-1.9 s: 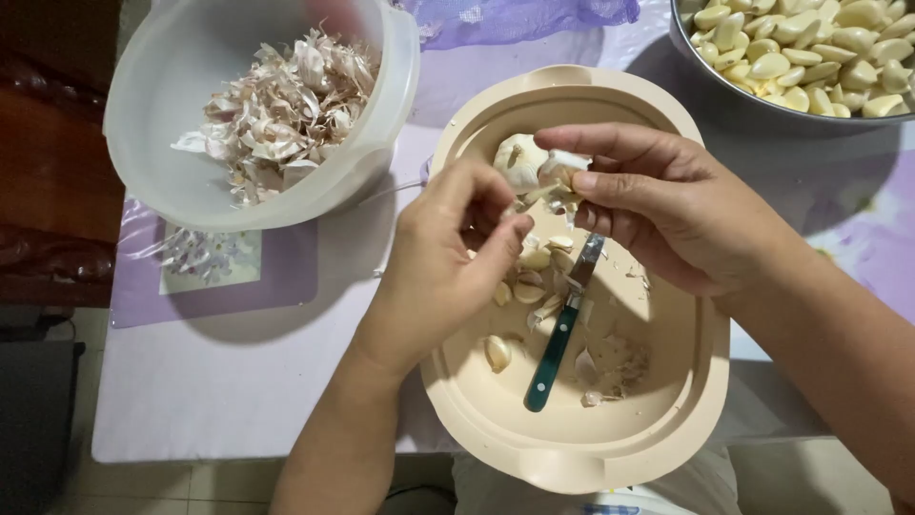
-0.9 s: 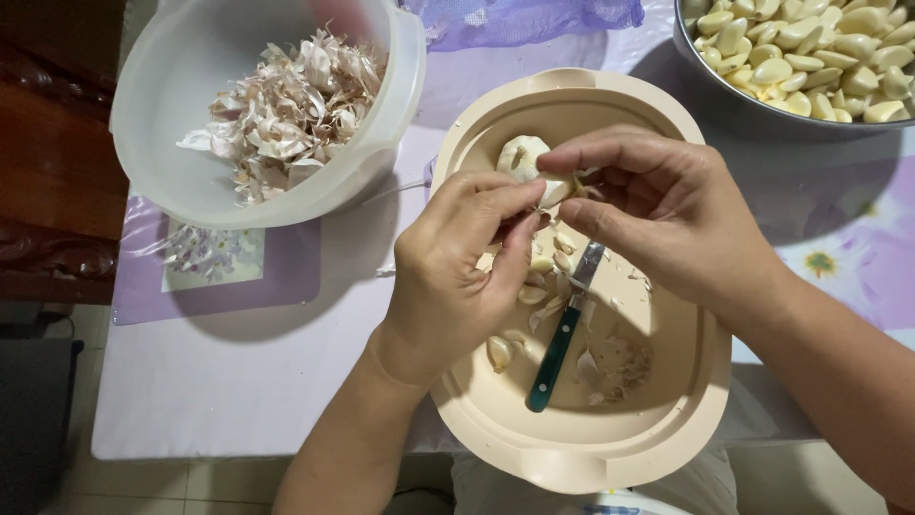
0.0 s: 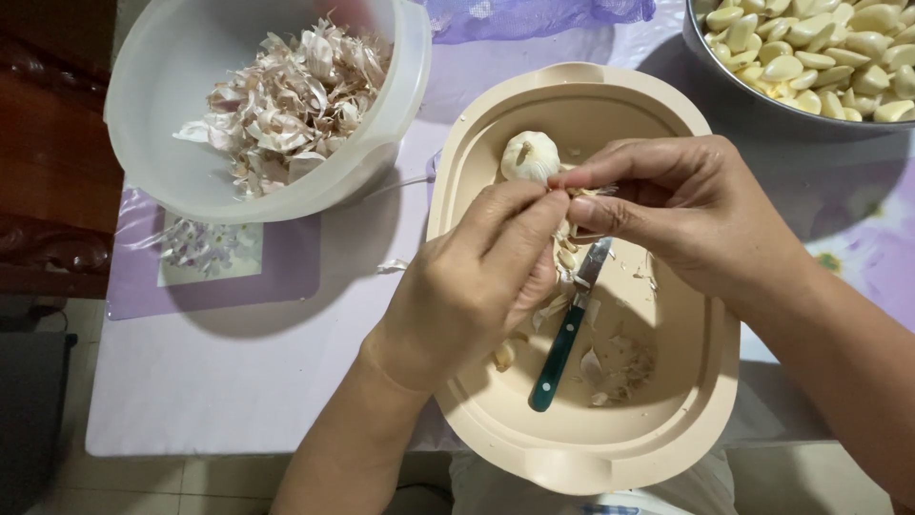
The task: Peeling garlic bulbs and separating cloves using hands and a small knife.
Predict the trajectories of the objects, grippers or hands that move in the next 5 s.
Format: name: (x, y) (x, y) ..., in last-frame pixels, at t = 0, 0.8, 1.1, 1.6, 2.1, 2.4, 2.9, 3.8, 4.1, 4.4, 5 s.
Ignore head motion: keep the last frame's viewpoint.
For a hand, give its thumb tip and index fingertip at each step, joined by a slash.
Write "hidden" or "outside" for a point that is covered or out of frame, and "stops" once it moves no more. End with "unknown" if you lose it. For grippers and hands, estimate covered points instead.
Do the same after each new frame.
garlic bulb remnant with papery husk: (566, 203) (555, 232) (552, 231) (548, 233) (556, 181) (546, 202) (553, 211) (551, 193) (565, 208) (462, 86) (283, 101)
left hand: (550, 235)/(554, 190) (520, 244)/(549, 222) (520, 238)/(548, 218) (499, 228)/(540, 220) (506, 222)/(546, 202) (540, 221)/(557, 196) (556, 231)/(559, 222) (525, 207)/(534, 185) (527, 223)/(540, 210) (513, 214)/(530, 193) (522, 200)/(493, 177)
right hand: (581, 214)/(558, 180) (571, 228)/(548, 201) (571, 227)/(549, 201) (569, 236)/(548, 211) (582, 181)/(572, 158) (571, 210)/(559, 182) (572, 220)/(562, 192) (590, 194)/(576, 172) (570, 223)/(558, 194) (424, 102)/(423, 71) (504, 198)/(477, 172)

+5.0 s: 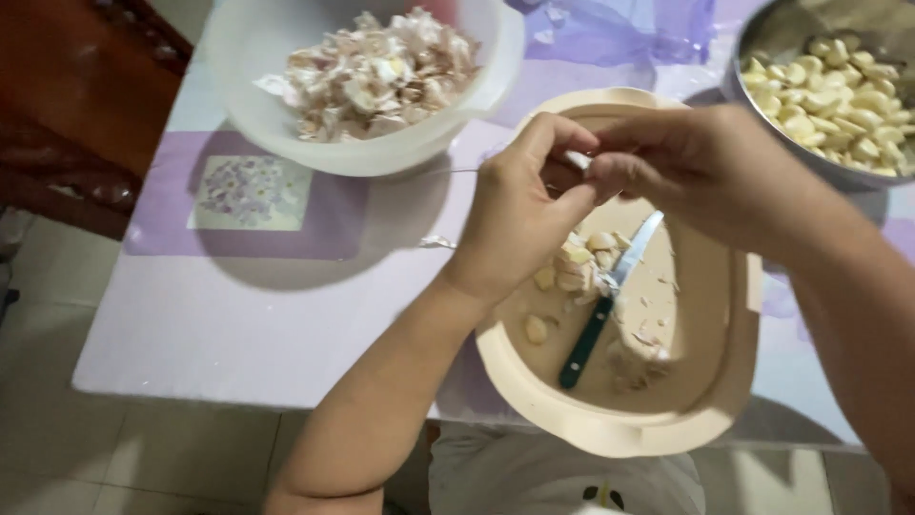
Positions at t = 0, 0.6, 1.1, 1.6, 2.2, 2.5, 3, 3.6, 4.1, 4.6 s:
small knife with green handle: (610, 298) (634, 258) (638, 281) (619, 288) (628, 240) (593, 197) (651, 131) (654, 140) (659, 145) (694, 176)
thin garlic sliver with white skin: (579, 160) (681, 153) (682, 157) (702, 136) (720, 124) (747, 116) hidden hidden hidden hidden
left hand: (615, 177)/(595, 154) (608, 319)/(608, 301) (607, 288)/(607, 302) (602, 282)/(596, 280) (607, 280)/(603, 255) (592, 212)/(611, 166) (637, 191)/(631, 140) (628, 200)/(650, 154) (631, 198)/(642, 158) (644, 221)/(649, 189)
right hand: (601, 173)/(571, 153) (680, 174)/(676, 146) (684, 188)/(668, 153) (708, 163)/(687, 124) (723, 143)/(708, 111) (750, 137)/(742, 106) (835, 77)/(825, 38) (823, 81)/(825, 53) (693, 182)/(668, 154) (684, 197)/(667, 149)

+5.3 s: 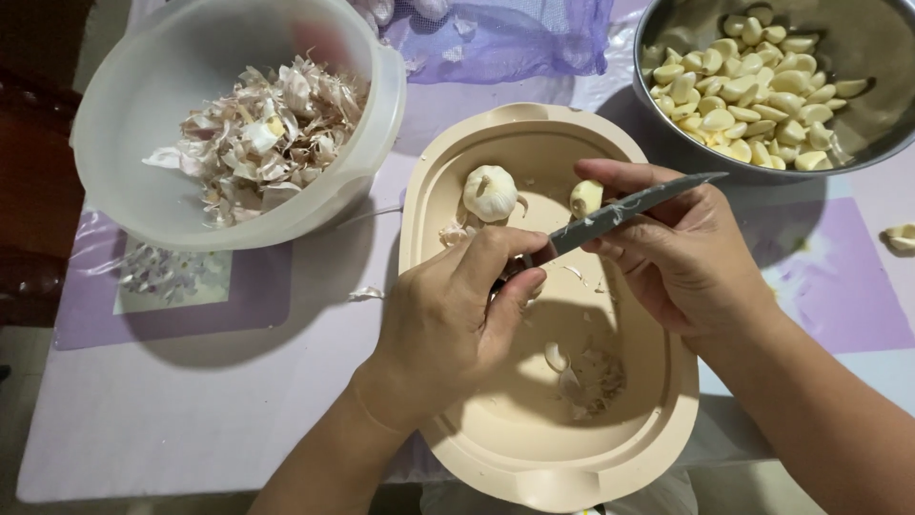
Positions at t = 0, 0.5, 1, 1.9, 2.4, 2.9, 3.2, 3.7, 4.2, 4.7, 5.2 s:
small knife with green handle: (586, 229) (588, 227) (569, 239) (562, 223) (567, 232) (568, 221) (565, 216) (564, 228) (599, 242) (594, 235) (557, 207)
peeled yellowish garlic clove: (585, 199) (577, 212) (572, 215) (582, 226) (570, 229) (571, 223) (572, 225) (575, 225) (581, 217) stops
left hand: (535, 273)/(534, 244) (539, 275)/(536, 242) (538, 280)/(546, 252) (516, 267)/(532, 264) (518, 273)/(525, 269) (518, 267)/(531, 247) (514, 261)/(528, 242) (517, 273)/(530, 262) (546, 278)/(547, 252) (539, 270)/(537, 243) (521, 256)/(534, 195)
right hand: (599, 230)/(588, 169) (591, 245)/(579, 185) (585, 237)/(576, 204) (592, 239)/(572, 195) (586, 242)/(566, 194) (589, 236)/(565, 190) (588, 236)/(562, 193) (590, 242)/(568, 206) (601, 242)/(572, 191) (592, 247)/(570, 199) (595, 241)/(588, 200)

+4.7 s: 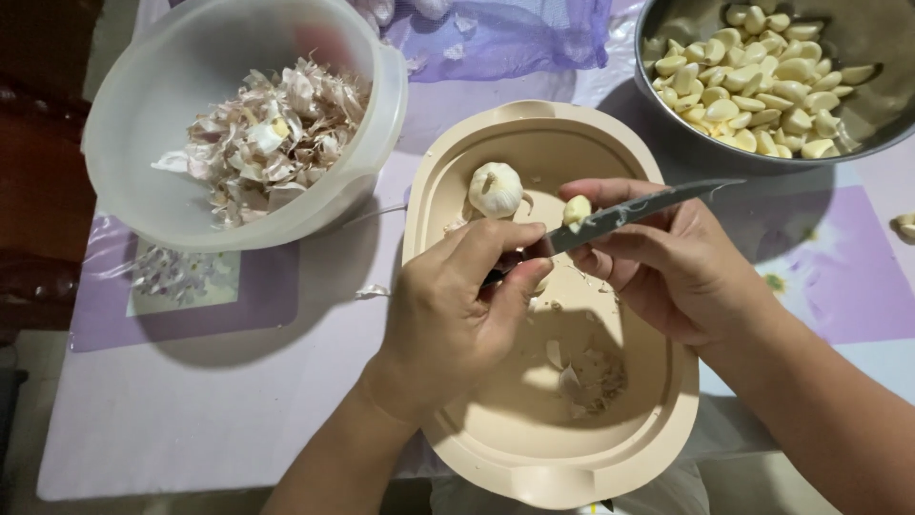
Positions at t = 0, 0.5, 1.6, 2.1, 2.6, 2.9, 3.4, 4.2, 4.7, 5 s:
small knife with green handle: (593, 227) (556, 201) (606, 246) (578, 200) (556, 203) (577, 193) (523, 193) (585, 231) (579, 223) (557, 220)
peeled yellowish garlic clove: (576, 213) (580, 216) (589, 238) (740, 248) (840, 263) (896, 271) stops
garlic clove with thin skin: hidden hidden hidden hidden hidden hidden (545, 217) (578, 205) (579, 203) (579, 221)
left hand: (540, 264)/(537, 238) (521, 250)/(533, 190) (556, 289)/(576, 234) (535, 255)/(548, 207) (522, 246)/(544, 209) (536, 260)/(553, 201) (496, 252)/(511, 193) (544, 279)/(551, 210) (539, 273)/(550, 217) (523, 274)/(544, 218)
right hand: (593, 240)/(570, 194) (595, 234)/(588, 194) (601, 251)/(597, 224) (759, 267)/(753, 222) (810, 221)/(803, 176) (556, 301)/(540, 295) (563, 217)/(549, 204) (594, 224)/(572, 183) (597, 224)/(582, 179) (596, 240)/(586, 191)

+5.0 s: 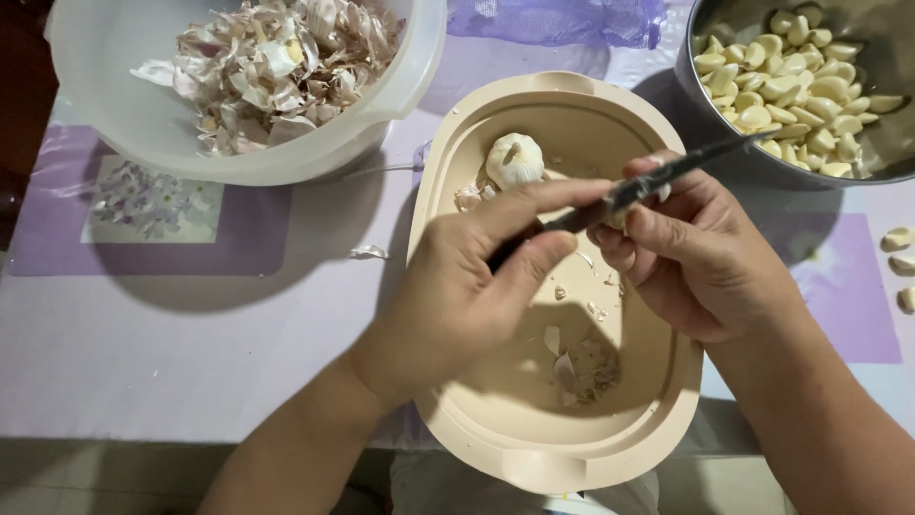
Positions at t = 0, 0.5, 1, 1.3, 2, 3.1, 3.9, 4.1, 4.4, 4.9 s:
small knife with green handle: (622, 196) (567, 182) (646, 210) (647, 211) (643, 199) (588, 129) (631, 217) (639, 219) stops
garlic clove with thin skin: (623, 205) (609, 234) (629, 185) (630, 187) hidden (610, 215) (633, 191) (640, 187) stops
left hand: (573, 250)/(607, 192) (537, 218)/(567, 162) (574, 261)/(595, 174) (582, 255)/(610, 172) (568, 253)/(604, 178) (531, 210)/(548, 125) (580, 268)/(626, 179) (585, 268)/(630, 188) (571, 264)/(626, 197) (588, 270)/(633, 199)
right hand: (638, 227)/(638, 173) (625, 238)/(607, 205) (648, 205)/(634, 160) (645, 209)/(627, 158) (641, 214)/(627, 172) (628, 229)/(608, 177) (658, 210)/(633, 168) (656, 210)/(638, 163) (660, 206)/(637, 166) (651, 220)/(656, 176)

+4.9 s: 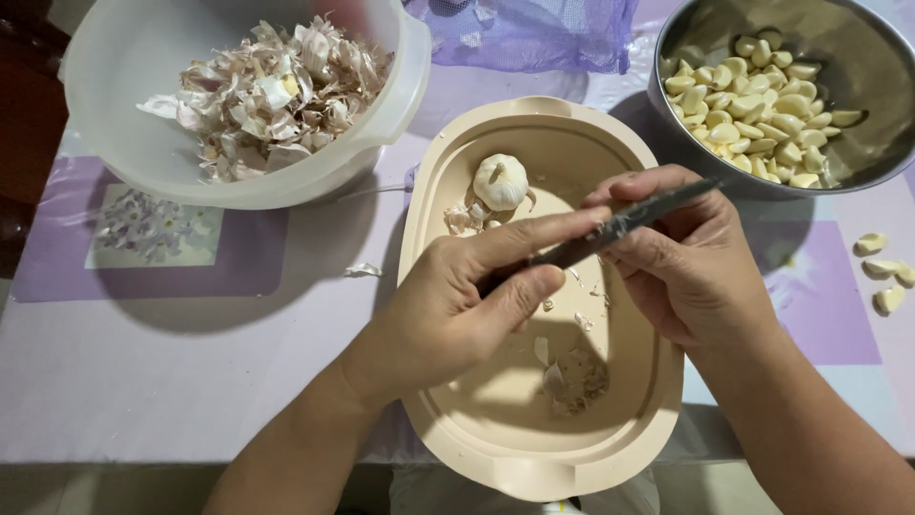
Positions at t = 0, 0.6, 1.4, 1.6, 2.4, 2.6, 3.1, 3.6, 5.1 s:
small knife with green handle: (603, 233) (520, 152) (588, 222) (591, 222) (575, 221) (625, 245) (625, 214) (607, 213) (609, 258)
garlic clove with thin skin: (614, 200) (615, 198) (595, 200) (612, 198) (623, 213) (624, 215) (628, 213) (632, 212) (621, 185)
left hand: (560, 282)/(598, 215) (496, 225)/(506, 138) (554, 269)/(584, 175) (559, 269)/(596, 191) (545, 264)/(569, 174) (573, 297)/(609, 201) (563, 275)/(603, 202) (571, 270)/(605, 193) (563, 295)/(610, 231)
right hand: (622, 234)/(624, 193) (631, 223)/(628, 176) (620, 226)/(625, 170) (615, 231)/(627, 171) (619, 235)/(673, 190) (620, 238)/(678, 180) (607, 224)/(676, 177) (616, 235)/(642, 196) (637, 192)/(621, 163)

